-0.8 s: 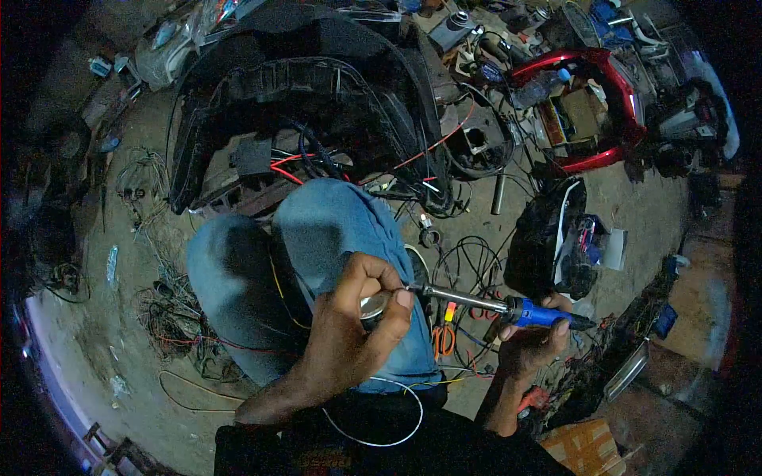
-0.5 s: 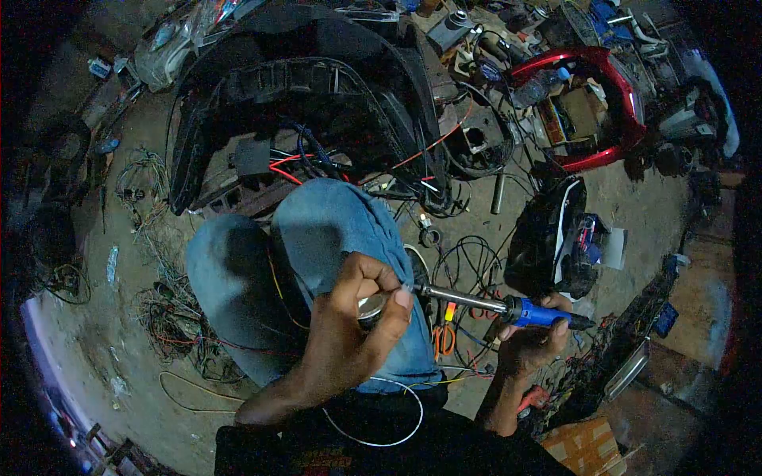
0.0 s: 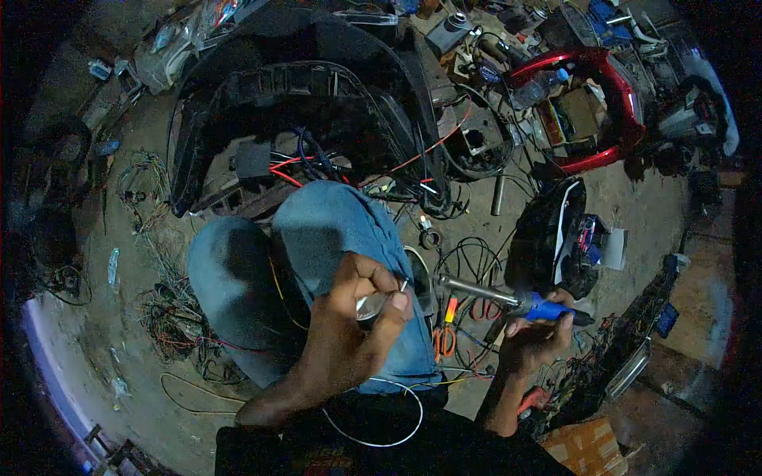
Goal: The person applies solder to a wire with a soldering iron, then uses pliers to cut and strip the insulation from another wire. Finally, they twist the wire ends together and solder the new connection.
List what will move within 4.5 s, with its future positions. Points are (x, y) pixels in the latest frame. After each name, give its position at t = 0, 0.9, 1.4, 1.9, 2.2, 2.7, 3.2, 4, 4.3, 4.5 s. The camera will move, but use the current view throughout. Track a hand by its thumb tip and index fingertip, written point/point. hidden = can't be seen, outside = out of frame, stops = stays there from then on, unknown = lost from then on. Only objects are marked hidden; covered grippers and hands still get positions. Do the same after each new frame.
blue-handled soldering iron: (529, 306) (521, 271) (512, 266) (501, 258) (515, 251) (525, 239) (574, 257) (550, 334) (530, 335) (530, 334)
white spool of solder: (370, 308) (403, 332) (408, 330) (412, 328) (413, 317) (411, 308) (386, 322) hidden hidden hidden
thin white wire: (420, 413) (430, 429) (434, 426) (437, 426) (436, 425) (438, 424) (437, 421) (436, 414) stops
left hand: (401, 302)/(384, 288) (418, 349)/(406, 304) (428, 342)/(414, 306) (438, 340)/(419, 301) (439, 331)/(428, 303) (433, 317)/(430, 301) (415, 303)/(414, 292) (407, 294)/(411, 287) stops
right hand: (575, 316)/(552, 293) (435, 348)/(475, 351) (438, 336)/(476, 339) (439, 343)/(450, 333) (448, 325)/(473, 322) (461, 304)/(493, 304) (514, 314)/(552, 308) (599, 369)/(568, 370) (580, 370)/(553, 367) (579, 369)/(548, 364)

